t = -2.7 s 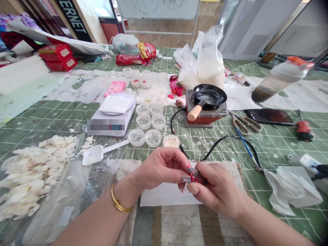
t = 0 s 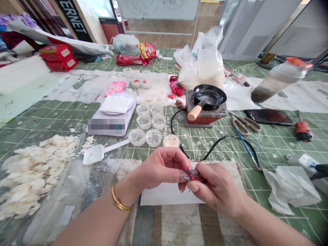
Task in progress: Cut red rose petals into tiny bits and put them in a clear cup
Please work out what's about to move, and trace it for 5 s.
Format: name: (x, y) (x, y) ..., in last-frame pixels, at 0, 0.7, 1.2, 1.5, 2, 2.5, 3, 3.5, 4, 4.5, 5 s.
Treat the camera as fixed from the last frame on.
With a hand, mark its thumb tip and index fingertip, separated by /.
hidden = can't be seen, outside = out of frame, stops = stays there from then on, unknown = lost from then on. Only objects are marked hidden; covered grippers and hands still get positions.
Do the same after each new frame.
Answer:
right hand: (188, 186)/(191, 188) (190, 188)/(191, 191) (188, 184)/(196, 188) (188, 185)/(199, 190) (187, 187)/(192, 186) (190, 184)/(194, 189) (188, 188)/(191, 187) (189, 187)/(191, 190) (190, 190)/(191, 190) (190, 190)/(190, 191) (187, 186)/(197, 187)

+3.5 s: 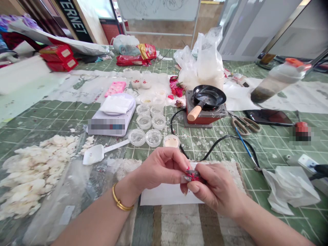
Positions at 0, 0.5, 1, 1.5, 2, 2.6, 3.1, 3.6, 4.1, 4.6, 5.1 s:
red rose petal: (188, 170) (189, 171) (188, 171) (188, 170) (187, 171) (188, 171) (187, 172) (188, 171) (188, 171) (187, 171) (175, 154)
left hand: (189, 180)/(185, 172) (188, 180)/(187, 172) (189, 180)/(189, 174) (189, 178)/(188, 171) (188, 177)/(187, 173) (189, 178)/(186, 172) (188, 179)/(186, 173) (188, 177)/(187, 172) (188, 178)/(185, 172) (186, 178)/(183, 172) (175, 154)/(172, 152)
right hand: (189, 187)/(191, 190) (189, 190)/(191, 190) (190, 190)/(190, 191) (187, 186)/(197, 187) (189, 185)/(198, 190) (188, 188)/(196, 190) (189, 187)/(193, 190) (190, 187)/(193, 190) (187, 187)/(192, 189) (190, 184)/(204, 190) (189, 181)/(205, 182)

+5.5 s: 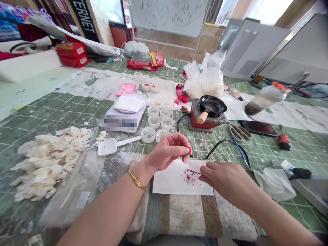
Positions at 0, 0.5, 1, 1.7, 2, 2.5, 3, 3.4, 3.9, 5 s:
metal thread snips: (198, 173) (204, 175) (207, 179) (214, 180) (217, 178) (220, 180) (220, 181) (218, 180) (218, 178) (235, 175)
red rose petal: (190, 152) (194, 159) (199, 165) (200, 182) (193, 172) (192, 171) (191, 168) (193, 172) (196, 170) (194, 157)
left hand: (191, 152)/(189, 149) (194, 160)/(191, 155) (199, 171)/(198, 167) (199, 182)/(202, 183) (193, 173)/(196, 173) (194, 172)/(197, 173) (195, 169)/(197, 171) (194, 172)/(197, 175) (196, 174)/(199, 176) (198, 159)/(197, 159)
right hand: (202, 174)/(206, 177) (207, 176)/(206, 178) (209, 185)/(206, 180) (213, 186)/(219, 188) (217, 184)/(222, 187) (221, 186)/(227, 189) (222, 188)/(226, 189) (220, 187)/(224, 188) (218, 184)/(225, 186) (236, 180)/(245, 187)

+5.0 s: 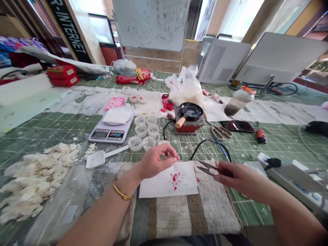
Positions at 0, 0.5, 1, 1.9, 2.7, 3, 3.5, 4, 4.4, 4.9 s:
metal thread snips: (213, 171) hidden hidden hidden hidden (218, 175) stops
red rose petal: (177, 160) (179, 163) (176, 157) (183, 147) stops
flat white paper tissue: (169, 181) (169, 181) (169, 181) (171, 181) (168, 174) (160, 156) (155, 134) (157, 141) (157, 142) (176, 159)
left hand: (176, 160)/(176, 160) (184, 166)/(179, 163) (179, 153)/(172, 152) (147, 175)/(148, 170) (150, 168)/(152, 164) (143, 147)/(144, 145) (144, 133)/(142, 131) (151, 140)/(150, 139) (151, 141)/(149, 141) (152, 144)/(148, 149)
right hand: (213, 176)/(223, 181) (205, 167)/(201, 163) (186, 153)/(185, 155) (193, 171)/(192, 171) (189, 163)/(182, 150) (183, 144)/(176, 144) (173, 124)/(166, 125) (175, 146)/(168, 145) (179, 149)/(172, 148) (202, 152)/(203, 152)

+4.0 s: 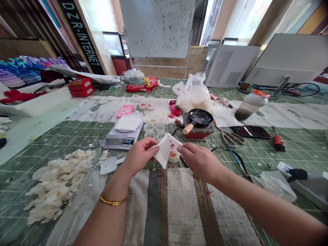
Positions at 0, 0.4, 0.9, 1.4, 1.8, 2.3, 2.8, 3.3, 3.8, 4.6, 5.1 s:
flat white paper tissue: (167, 149) (167, 149) (187, 168) (194, 194) stops
small clear cup of cream wax: (174, 156) (174, 156) (174, 156) (174, 156) (177, 154) (188, 157) (189, 156) (187, 156) (188, 157) (193, 157) (199, 157)
thin blue brush: (233, 156) (233, 156) (233, 156) (233, 156) (233, 147) (239, 138) (222, 143) (217, 149) (218, 145) (219, 146) (231, 142)
left hand: (161, 147)/(159, 147) (161, 148)/(158, 149) (163, 152)/(159, 157) (178, 163)/(176, 141) (176, 158)/(176, 137) (188, 172)/(180, 139) (191, 183)/(185, 143) (191, 181)/(186, 144) (191, 183)/(186, 144) (189, 180)/(185, 145) (188, 176)/(184, 145)
right hand: (185, 153)/(178, 152) (190, 157)/(182, 155) (215, 161)/(215, 161) (238, 155)/(239, 158) (237, 153)/(233, 150) (232, 145)/(233, 143) (222, 160)/(224, 154) (215, 165)/(218, 159) (219, 159)/(223, 154) (214, 162)/(216, 158) (221, 156)/(223, 153)

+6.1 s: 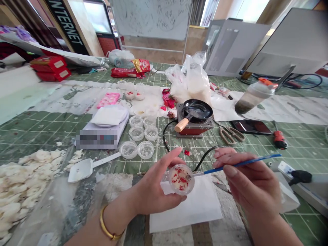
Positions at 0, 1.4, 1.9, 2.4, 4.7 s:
small clear cup of cream wax: (181, 180) (178, 176) (173, 172) (171, 168) (149, 95)
thin blue brush: (237, 165) (232, 158) (222, 161) hidden (212, 160)
left hand: (182, 197)/(178, 150) (182, 194)/(175, 145) (181, 188)/(172, 142) (179, 183)/(168, 136) (157, 104)/(154, 100)
right hand: (225, 168)/(226, 165) (228, 156)/(229, 153) (219, 162)/(220, 157) unknown

